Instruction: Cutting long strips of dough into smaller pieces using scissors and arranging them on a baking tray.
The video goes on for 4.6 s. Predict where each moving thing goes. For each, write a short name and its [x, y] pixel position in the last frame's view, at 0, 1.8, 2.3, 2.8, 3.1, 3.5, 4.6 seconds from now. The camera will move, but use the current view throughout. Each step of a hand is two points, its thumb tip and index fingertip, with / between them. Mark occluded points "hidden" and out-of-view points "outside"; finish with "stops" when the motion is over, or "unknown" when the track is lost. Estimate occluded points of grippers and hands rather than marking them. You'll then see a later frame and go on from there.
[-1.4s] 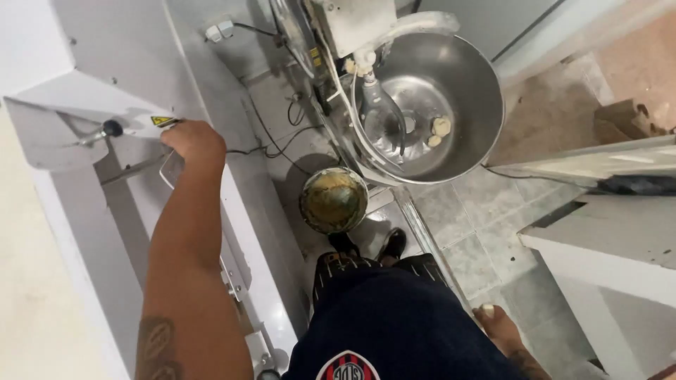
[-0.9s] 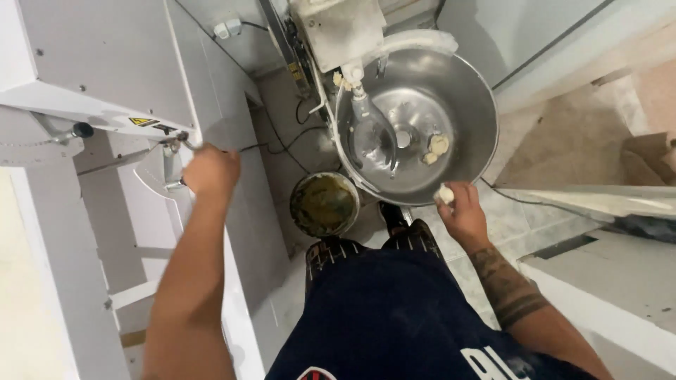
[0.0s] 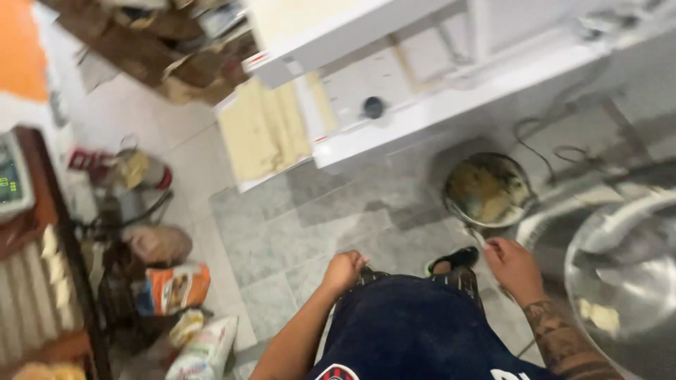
scissors with dark blue and red handles: hidden [34, 224] [34, 224] [34, 224] [34, 224] [41, 221] [9, 274]
long dough strip: hidden hidden outside [27, 269] [45, 268] [33, 267] [25, 268]
left hand: [363, 258]/[358, 264] [131, 302]/[143, 304] outside [41, 297]/[42, 300] [52, 311]/[43, 318] [48, 302]/[42, 307] [40, 299]/[43, 301]

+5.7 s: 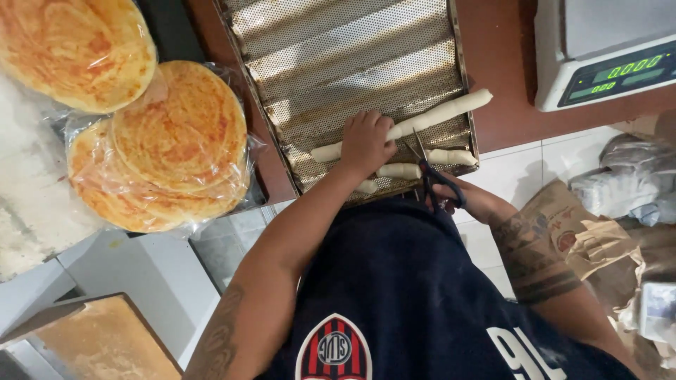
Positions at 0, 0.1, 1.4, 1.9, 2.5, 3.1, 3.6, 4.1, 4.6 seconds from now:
scissors with dark blue and red handles: [427, 169] [427, 163] [478, 113] [492, 49] [485, 57] stops
short dough piece: hidden hidden [471, 102] [471, 102] [422, 148] [307, 196] [314, 199] stops
short dough piece: [326, 153] [326, 153] [326, 153] [326, 153] [326, 153] [326, 153] [326, 153] [312, 153] [298, 161]
short dough piece: hidden hidden [414, 110] [398, 79] [293, 161] [265, 208] [290, 200] [292, 204] [304, 193]
left hand: [389, 140]/[388, 127] [389, 142]/[390, 129] [410, 114]/[412, 102] [399, 76]/[393, 68] [287, 163]/[285, 149] [260, 211]/[261, 199] [282, 201]/[288, 190] [289, 202]/[292, 196] [297, 193]/[306, 184]
right hand: [425, 184]/[423, 186] [425, 177]/[422, 181] [475, 136]/[479, 125] [500, 92]/[511, 76] [418, 165]/[430, 138] [319, 200]/[319, 190] [323, 180]/[320, 174] [318, 165]/[318, 150] [307, 178]/[315, 194]

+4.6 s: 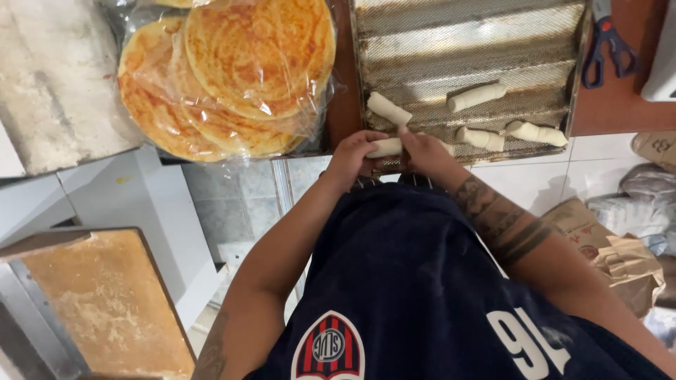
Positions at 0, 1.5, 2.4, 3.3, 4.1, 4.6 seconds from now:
long dough strip: hidden hidden hidden [510, 379] [499, 358] [497, 354]
short dough piece: [384, 148] [416, 99] [425, 98] hidden [436, 104] [436, 104]
left hand: [376, 147]/[384, 140] [443, 138]/[450, 106] [474, 131]/[488, 97] [479, 186]/[487, 168] [495, 251]/[500, 237] [455, 225]/[453, 211]
right hand: [398, 129]/[396, 151] [463, 108]/[474, 89] [483, 117]/[491, 102] [452, 332]/[449, 330] [457, 347]/[456, 347] [496, 358]/[493, 355]

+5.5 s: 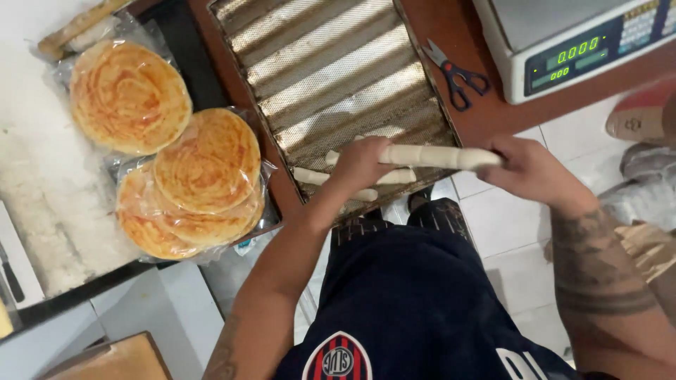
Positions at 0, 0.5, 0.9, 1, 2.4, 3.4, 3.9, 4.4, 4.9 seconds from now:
scissors with dark blue and red handles: [452, 72] [444, 65] [465, 76] [466, 80] [345, 128] [380, 115] [408, 112] [433, 97] [444, 39]
long dough strip: [428, 156] [375, 93] [368, 97] [370, 98] [360, 94] [379, 93] [387, 95] hidden hidden
short dough piece: hidden hidden hidden hidden hidden [349, 105] [330, 118] stops
short dough piece: hidden hidden hidden hidden hidden hidden hidden [368, 92] [338, 137]
left hand: [393, 166]/[392, 156] [323, 137]/[320, 119] [326, 139]/[318, 127] [329, 138]/[321, 124] [321, 123]/[323, 125] [353, 122]/[350, 109] [382, 108]/[382, 94] [370, 104]/[365, 94] [343, 139]/[340, 138]
right hand: [479, 172]/[494, 168] [445, 77]/[447, 59] [455, 105]/[476, 83] [459, 105]/[482, 90] [349, 129]/[351, 151] [387, 131]/[388, 137] [416, 120]/[410, 133] [422, 107]/[430, 105] [445, 77]/[454, 69]

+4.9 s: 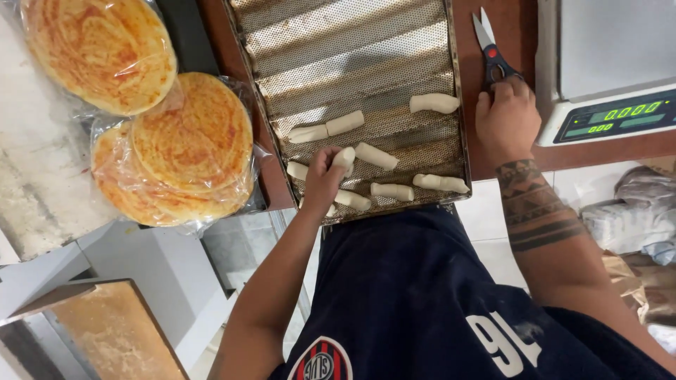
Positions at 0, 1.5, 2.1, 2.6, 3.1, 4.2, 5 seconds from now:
short dough piece: [307, 134] [307, 134] [307, 134] [314, 129] [312, 149] [353, 122] [341, 121]
short dough piece: [344, 122] [344, 122] [344, 122] [334, 126] [387, 112] stops
short dough piece: [343, 159] [392, 152] [430, 94] [437, 97] stops
left hand: [348, 161]/[345, 153] [357, 169]/[357, 153] [345, 166]/[348, 157] [314, 136]/[312, 124] [309, 154]/[310, 143] [346, 119]/[352, 122] [318, 146]/[315, 119]
right hand: [480, 98]/[493, 90] [383, 167]/[395, 160] [437, 97]/[440, 94] [346, 129]/[339, 116] [385, 127]/[398, 103] [440, 185]/[441, 179] [385, 123]/[416, 91]

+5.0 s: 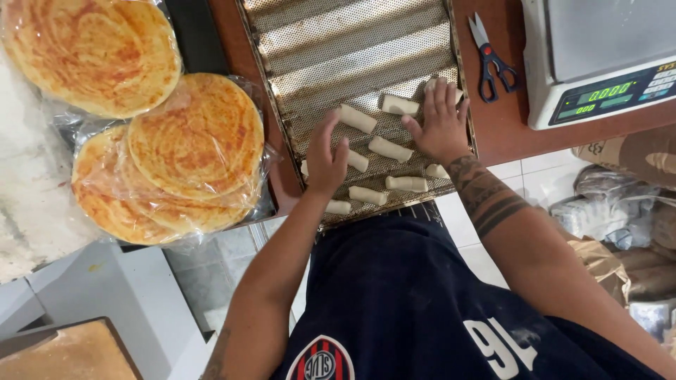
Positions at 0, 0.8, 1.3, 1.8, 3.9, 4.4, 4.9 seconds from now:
pair of long dough strips: hidden hidden outside outside outside [521, 200] [407, 73]
left hand: [347, 136]/[342, 111] [418, 216]/[423, 205] [479, 313]/[484, 306] [495, 324]/[499, 316] [554, 339]/[592, 315] [450, 230]/[446, 205] [341, 106]/[333, 99]
right hand: [406, 114]/[430, 86] [455, 288]/[457, 289] [468, 375]/[461, 375] outside outside [604, 228]/[576, 195] [472, 57]/[477, 48]

